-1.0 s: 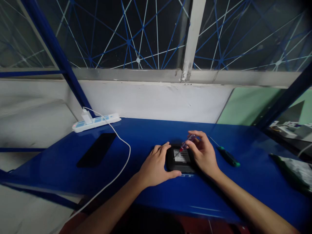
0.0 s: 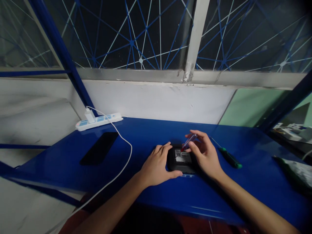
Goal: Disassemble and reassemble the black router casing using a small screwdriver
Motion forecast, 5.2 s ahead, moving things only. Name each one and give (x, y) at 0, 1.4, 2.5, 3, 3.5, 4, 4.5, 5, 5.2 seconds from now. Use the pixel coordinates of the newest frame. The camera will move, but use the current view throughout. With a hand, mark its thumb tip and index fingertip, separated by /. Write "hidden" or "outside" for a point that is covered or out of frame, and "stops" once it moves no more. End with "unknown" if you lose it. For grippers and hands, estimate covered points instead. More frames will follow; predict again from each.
small screwdriver with clear purple and red handle: (186, 145) (187, 145) (188, 145) (203, 140) (200, 147) (198, 152) stops
green and black screwdriver: (230, 157) (230, 157) (230, 157) (230, 157) (230, 157) (235, 167) hidden hidden hidden
black router cover with white label and inner metal plate: (182, 159) (183, 159) (182, 158) (181, 158) (180, 158) (181, 157) (172, 164) stops
black router base with green circuit board: (185, 175) (186, 175) (186, 175) (184, 176) (183, 175) (184, 172) (176, 180) stops
left hand: (180, 175)/(173, 147) (180, 175)/(173, 147) (180, 175)/(174, 148) (178, 176)/(172, 147) (177, 175)/(172, 147) (180, 174)/(172, 143) (168, 184)/(164, 148) stops
right hand: (190, 143)/(191, 132) (189, 141)/(190, 132) (192, 139)/(190, 130) (200, 132)/(202, 129) (197, 140)/(200, 135) (228, 157)/(236, 155) (252, 154)/(243, 144) (238, 164)/(232, 149) (233, 163)/(230, 149)

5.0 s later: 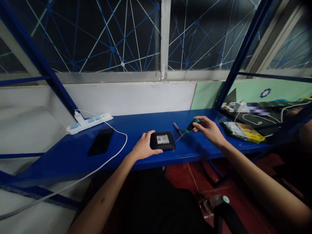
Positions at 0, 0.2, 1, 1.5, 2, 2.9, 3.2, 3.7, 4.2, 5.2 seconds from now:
green and black screwdriver: (191, 126) (189, 127) (180, 125) (173, 127) (196, 137) (192, 142) (192, 141) (191, 140) (204, 136) (192, 129)
right hand: (194, 123)/(193, 119) (192, 124)/(192, 119) (178, 122)/(178, 114) (171, 124)/(169, 116) (199, 137)/(200, 132) (195, 145)/(191, 139) (195, 143)/(190, 138) (194, 142)/(188, 137) (203, 138)/(206, 136) (171, 146)/(168, 130)

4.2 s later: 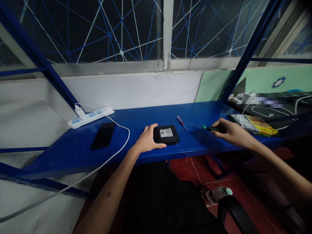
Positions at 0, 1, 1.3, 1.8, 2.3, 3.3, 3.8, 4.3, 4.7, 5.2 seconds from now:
green and black screwdriver: (211, 129) (197, 121) stops
black router cover with white label and inner metal plate: (166, 133) (166, 133) (166, 133) (165, 132) (166, 131) (171, 125) (170, 127) (168, 122) (170, 119) (166, 110)
black router base with green circuit board: (170, 142) (168, 143) (168, 143) (168, 144) (168, 144) (166, 140) (145, 137) (144, 140) stops
left hand: (164, 146)/(158, 125) (164, 143)/(157, 122) (164, 143)/(157, 123) (164, 144)/(157, 123) (163, 142)/(158, 122) (164, 147)/(159, 120) (141, 146)/(143, 124) (164, 135)/(163, 115) (171, 131)/(174, 111) (170, 120)/(170, 101)
right hand: (210, 132)/(212, 129) (175, 140)/(172, 123) (173, 144)/(169, 122) (172, 144)/(169, 119) (172, 143)/(169, 119) (175, 136)/(178, 113) (174, 138)/(177, 114) (174, 133)/(173, 109) (172, 131)/(171, 107) (170, 128)/(170, 100)

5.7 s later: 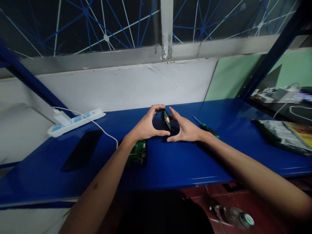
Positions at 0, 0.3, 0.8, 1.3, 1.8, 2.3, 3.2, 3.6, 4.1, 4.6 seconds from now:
small screwdriver with clear purple and red handle: (181, 126) (181, 126) (181, 126) (181, 126) (181, 126) (183, 123) (182, 117) (181, 118) (182, 121) (180, 121)
black router cover with white label and inner metal plate: (166, 121) (168, 120) (168, 119) (168, 120) (164, 123) (164, 127) (171, 140) (170, 140) (173, 142) (173, 142)
left hand: (170, 134)/(166, 108) (167, 131)/(161, 105) (165, 127)/(157, 104) (164, 128)/(159, 108) (164, 137)/(159, 108) (162, 139)/(159, 115) (171, 157)/(170, 129) (169, 156)/(170, 130) (173, 157)/(174, 132) (173, 158)/(174, 132)
right hand: (169, 142)/(170, 106) (169, 138)/(175, 106) (170, 135)/(175, 106) (170, 135)/(176, 106) (174, 132)/(173, 107) (182, 125)/(180, 120) (179, 117)/(185, 103) (178, 118)/(182, 105) (181, 112)/(187, 109) (183, 111)/(182, 109)

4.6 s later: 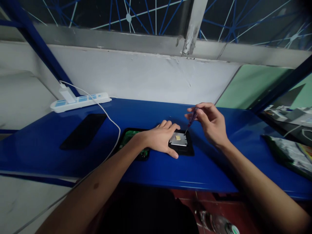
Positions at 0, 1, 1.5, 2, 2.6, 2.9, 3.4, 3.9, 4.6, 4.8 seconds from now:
small screwdriver with clear purple and red handle: (192, 120) (193, 119) (194, 115) (197, 116) (197, 118) (196, 119) stops
right hand: (199, 110)/(197, 109) (197, 108)/(194, 106) (200, 106)/(192, 102) (197, 108)/(195, 104) (195, 111)/(195, 108) (195, 111)/(195, 106) (195, 112)/(194, 106) stops

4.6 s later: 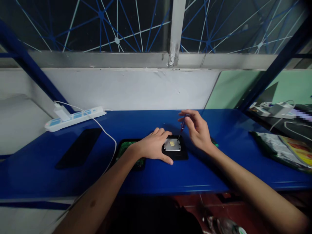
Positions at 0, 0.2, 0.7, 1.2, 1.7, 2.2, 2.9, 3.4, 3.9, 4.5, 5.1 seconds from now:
left hand: (174, 166)/(173, 137) (174, 167)/(173, 137) (174, 166)/(173, 136) (174, 167)/(173, 136) (173, 164)/(173, 136) (174, 165)/(174, 136) (174, 166)/(173, 134) (173, 164)/(173, 134) (174, 166)/(173, 134) (173, 166)/(173, 134) (176, 142)/(172, 136)
right hand: (185, 119)/(182, 113) (185, 119)/(181, 112) (188, 118)/(184, 108) (188, 118)/(185, 110) (184, 119)/(182, 112) (185, 119)/(184, 113) (189, 118)/(187, 112) (187, 118)/(185, 113) (185, 118)/(184, 112) (191, 115)/(190, 109) (188, 116)/(188, 113)

